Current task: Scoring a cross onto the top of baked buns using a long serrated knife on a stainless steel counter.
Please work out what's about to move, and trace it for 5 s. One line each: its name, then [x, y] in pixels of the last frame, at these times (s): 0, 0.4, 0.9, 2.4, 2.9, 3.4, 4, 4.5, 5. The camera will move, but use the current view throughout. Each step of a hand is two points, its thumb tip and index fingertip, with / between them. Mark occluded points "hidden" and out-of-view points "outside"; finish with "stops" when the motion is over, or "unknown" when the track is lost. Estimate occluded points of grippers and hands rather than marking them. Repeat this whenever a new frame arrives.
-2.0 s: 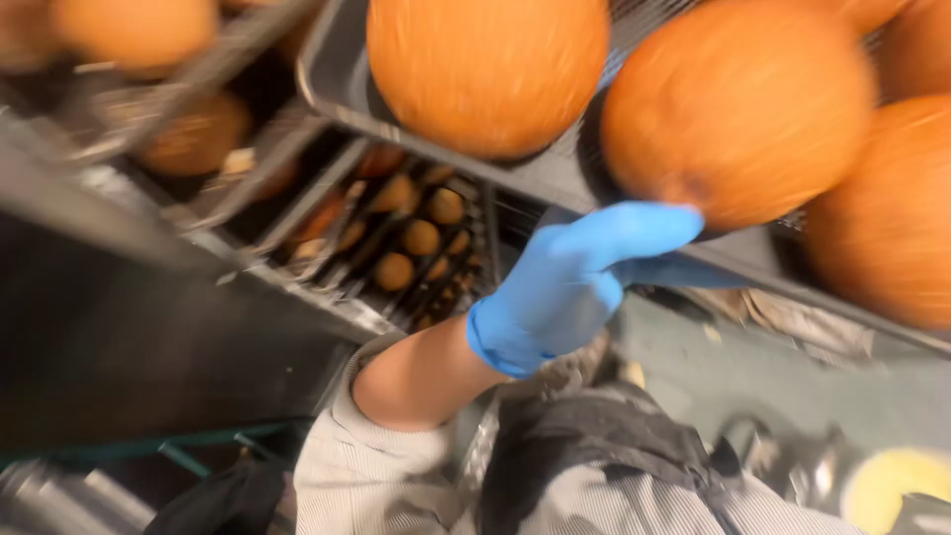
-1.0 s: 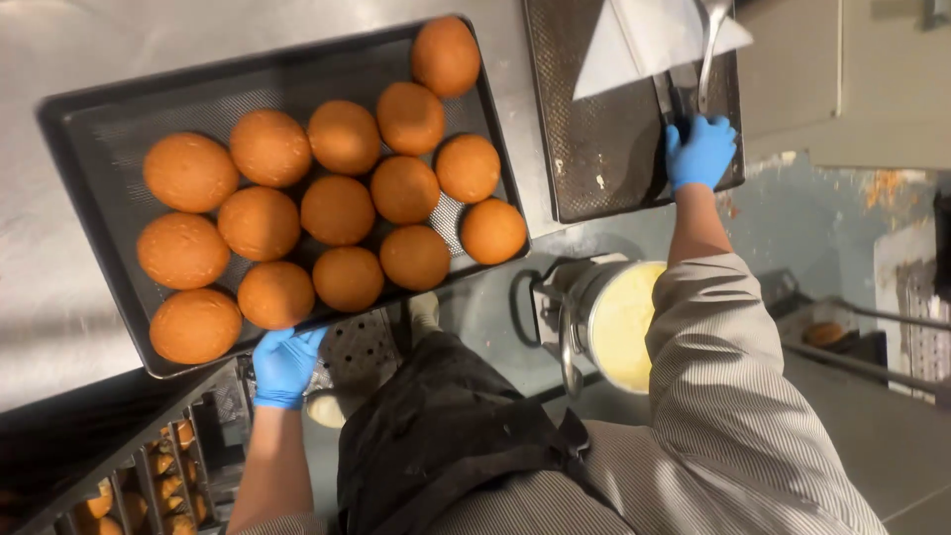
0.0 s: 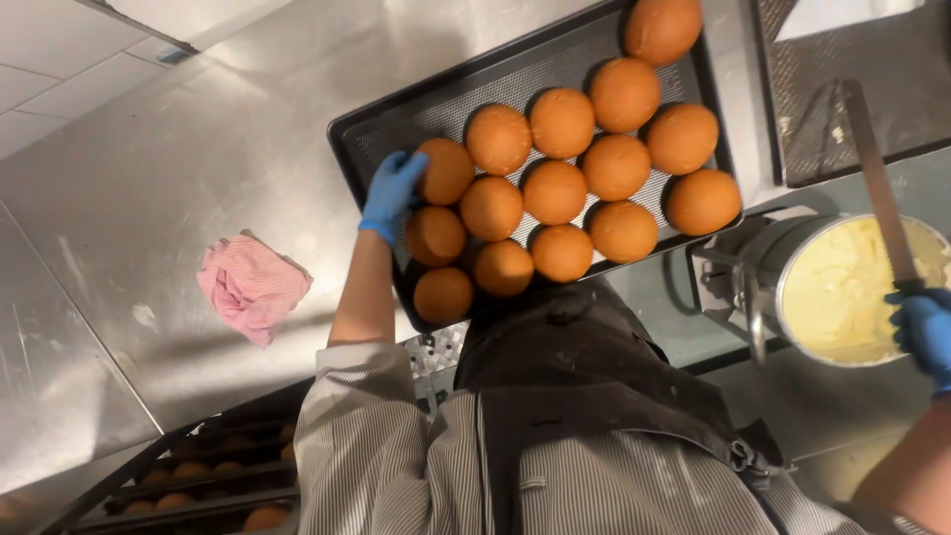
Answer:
long serrated knife: [829, 90] [784, 189] [410, 257] [450, 259] [457, 283] [467, 291] [450, 296] [457, 297] [466, 277]
round golden bun: [441, 169] [430, 199] [420, 313] [488, 350] [504, 340] [474, 325] [486, 340] [500, 328] [533, 339]
left hand: [419, 156]/[407, 150] [417, 211]/[411, 179] [340, 363]/[418, 261] [441, 415]/[476, 292] [480, 401]/[474, 305] [395, 333]/[469, 290] [414, 388]/[470, 287] [446, 362]/[484, 299] [465, 360]/[505, 302]

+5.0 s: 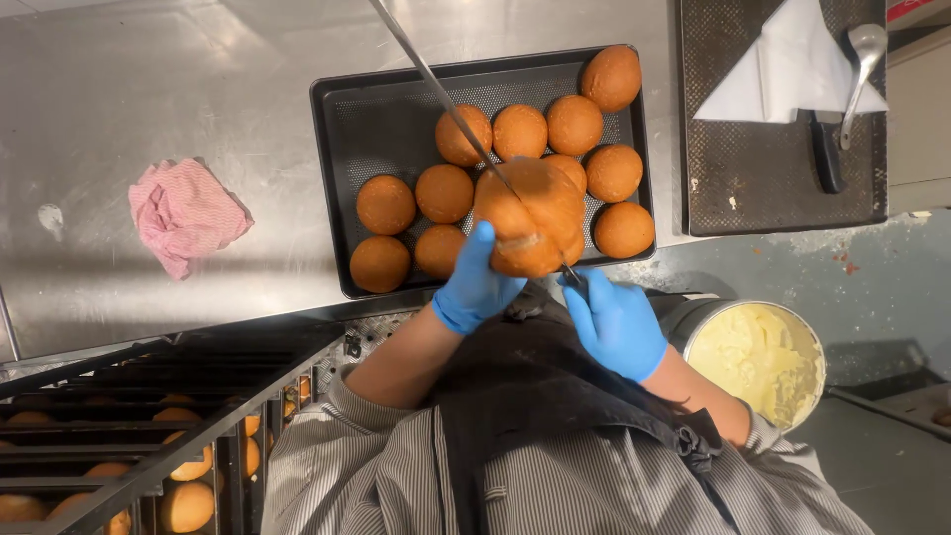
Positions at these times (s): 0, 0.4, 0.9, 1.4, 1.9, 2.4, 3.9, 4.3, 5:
long serrated knife: [478, 149] [467, 147] [459, 197] [469, 141] [480, 180] [489, 165] [450, 179] [618, 168] [715, 148]
round golden bun: [528, 215] [520, 201] [495, 217] [474, 196] [473, 183] [517, 196] [462, 143] [454, 74] [436, 126]
round golden bun: [462, 134] [462, 134] [462, 134] [462, 134] [462, 134] [462, 134] [462, 134] [462, 134] [588, 51]
left hand: [469, 214]/[508, 180] [455, 205]/[512, 170] [416, 171]/[505, 144] [420, 175]/[470, 114] [430, 175]/[470, 123] [457, 187]/[498, 142] [404, 186]/[412, 162] [406, 98]/[405, 89] [509, 107]/[504, 102]
right hand: [569, 298]/[578, 280] [567, 292]/[577, 276] [602, 299]/[613, 284] [576, 304]/[582, 282] [582, 312]/[587, 294] [572, 310]/[579, 293] [528, 269]/[530, 281] [644, 251]/[654, 243] [709, 271]/[709, 272]

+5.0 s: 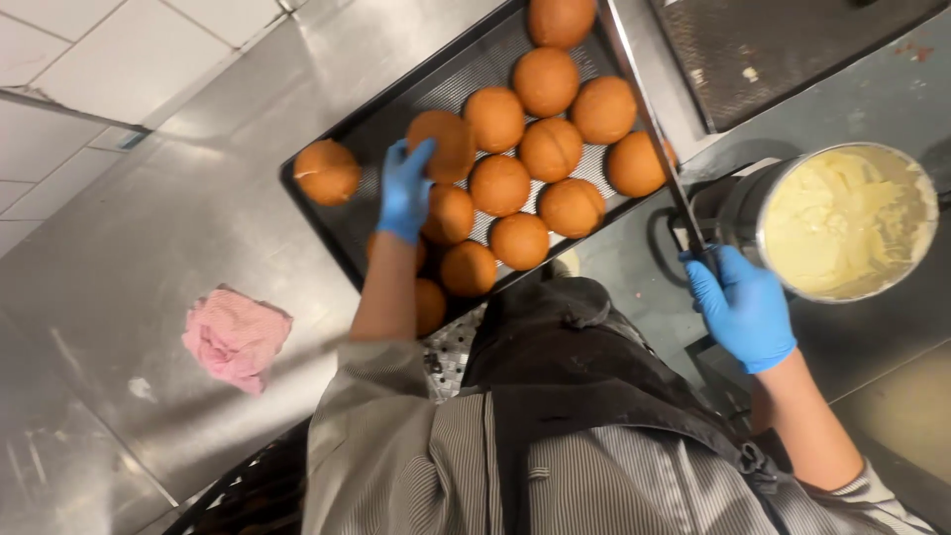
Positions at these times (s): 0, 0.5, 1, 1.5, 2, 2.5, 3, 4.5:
long serrated knife: [654, 126] [472, 178] [465, 230] [497, 212] [493, 190] [495, 228] [488, 249] [492, 231]
round golden bun: [440, 146] [671, 518] hidden outside outside outside hidden hidden
left hand: [429, 144]/[425, 135] [425, 287]/[473, 203] [489, 343]/[492, 222] [534, 315]/[539, 229] [550, 294]/[557, 227] [552, 332]/[554, 251] [478, 313]/[519, 235] [510, 306]/[531, 235]
right hand: [687, 267]/[690, 264] [627, 322]/[626, 298] [632, 352]/[631, 334] [639, 352]/[639, 330] [627, 326]/[632, 310] [655, 338]/[655, 334] [654, 364]/[660, 351] [649, 344]/[656, 334]

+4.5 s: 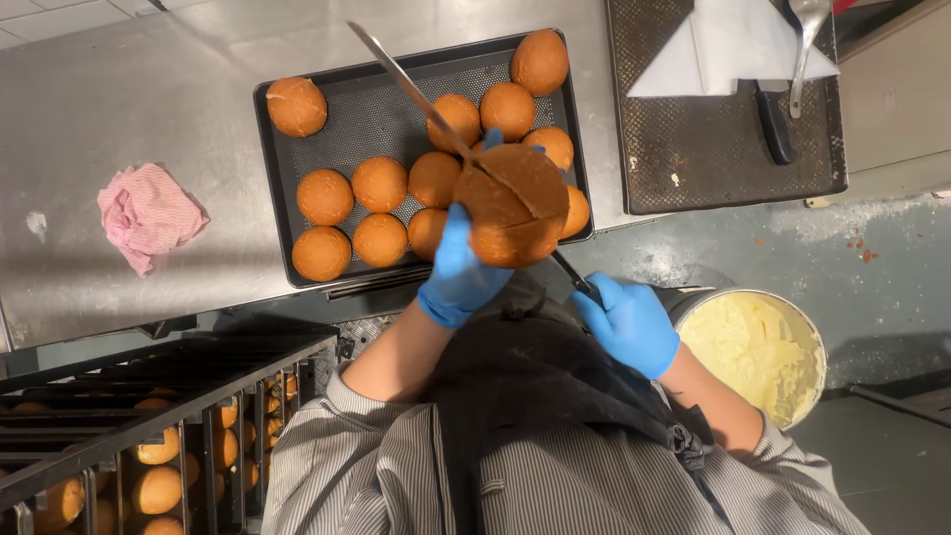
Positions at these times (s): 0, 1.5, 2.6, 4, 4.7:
long serrated knife: [473, 160] [498, 160] [449, 106] [586, 108] [476, 116]
round golden bun: [510, 205] [524, 218] [475, 141] [342, 88] [342, 88]
round golden bun: [453, 123] [453, 123] [453, 123] [432, 83] [498, 174]
left hand: [466, 191]/[502, 146] [472, 208]/[522, 176] [442, 165]/[441, 115] [414, 72]/[419, 58] [457, 167]/[494, 102]
right hand: [579, 303]/[588, 297] [574, 312]/[581, 301] [539, 261]/[549, 262] [601, 245]/[606, 250] [577, 284]/[582, 271]

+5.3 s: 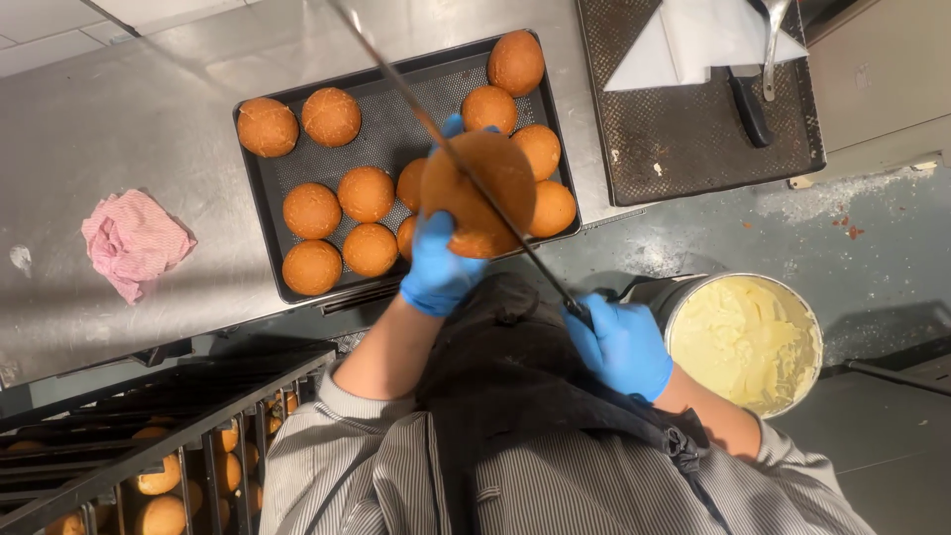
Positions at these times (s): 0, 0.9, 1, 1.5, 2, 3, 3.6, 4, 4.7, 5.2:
long serrated knife: [458, 160] [467, 147] [467, 154] [446, 180] [473, 157] [448, 167] [487, 217] [472, 220] [433, 221] [420, 153]
round golden bun: [478, 193] [523, 218] [523, 224] [501, 219] [499, 205] [514, 225] [490, 211] [472, 210] [464, 224] [438, 183]
left hand: [460, 218]/[473, 139] [509, 252]/[500, 176] [496, 261]/[493, 184] [450, 189]/[514, 183] [462, 194]/[497, 152] [473, 202]/[514, 167] [433, 190]/[481, 161] [419, 194]/[470, 162] [397, 204]/[464, 185] [373, 174]/[402, 129]
right hand: [571, 317]/[574, 309] [565, 295]/[574, 291] [571, 301]/[573, 299] [579, 304]/[585, 293] [569, 305]/[577, 299] [572, 300]/[588, 292] [576, 307]/[590, 301] [565, 304]/[582, 299] [563, 298]/[582, 287] [524, 280]/[529, 268]

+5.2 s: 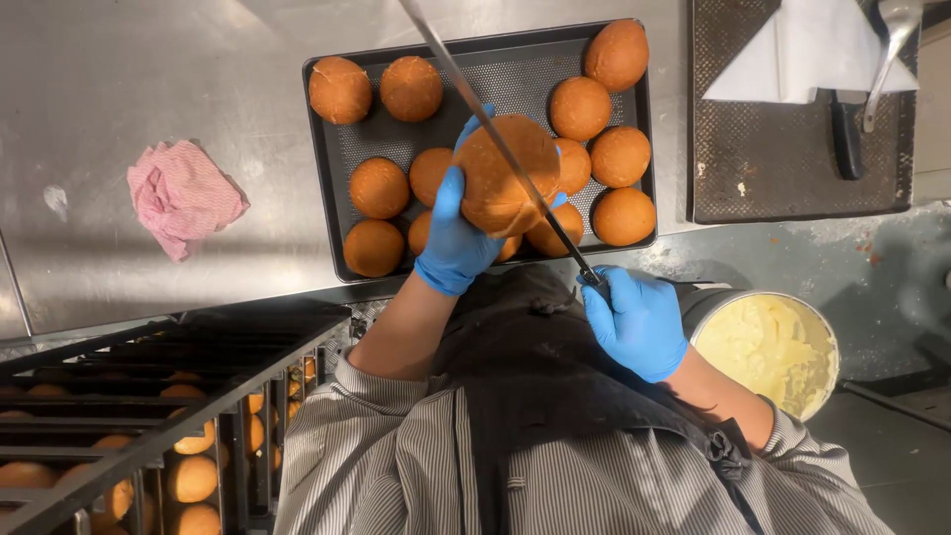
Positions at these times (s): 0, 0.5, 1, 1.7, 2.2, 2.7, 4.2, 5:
long serrated knife: [498, 143] [468, 129] [496, 129] [490, 95] [597, 128] [699, 153] [463, 164] [509, 154]
round golden bun: [507, 175] [471, 123] [502, 128] [526, 116] [508, 66] [479, 72] stops
round golden bun: [580, 108] [580, 108] [580, 108] [580, 108] [580, 108] [580, 108] [524, 220] [569, 236]
left hand: [456, 161]/[485, 116] [425, 115]/[466, 76] [452, 111]/[497, 91] [489, 127]/[495, 85] [476, 60]/[484, 46] [502, 103]/[501, 48] [471, 220]/[512, 153] [531, 236]/[562, 173]
right hand: [586, 289]/[592, 278] [560, 271]/[575, 264] [563, 267]/[578, 260] [563, 225]/[581, 219] [608, 207]/[619, 208] [685, 249]/[686, 257] [601, 309]/[603, 286] [594, 308]/[610, 303]

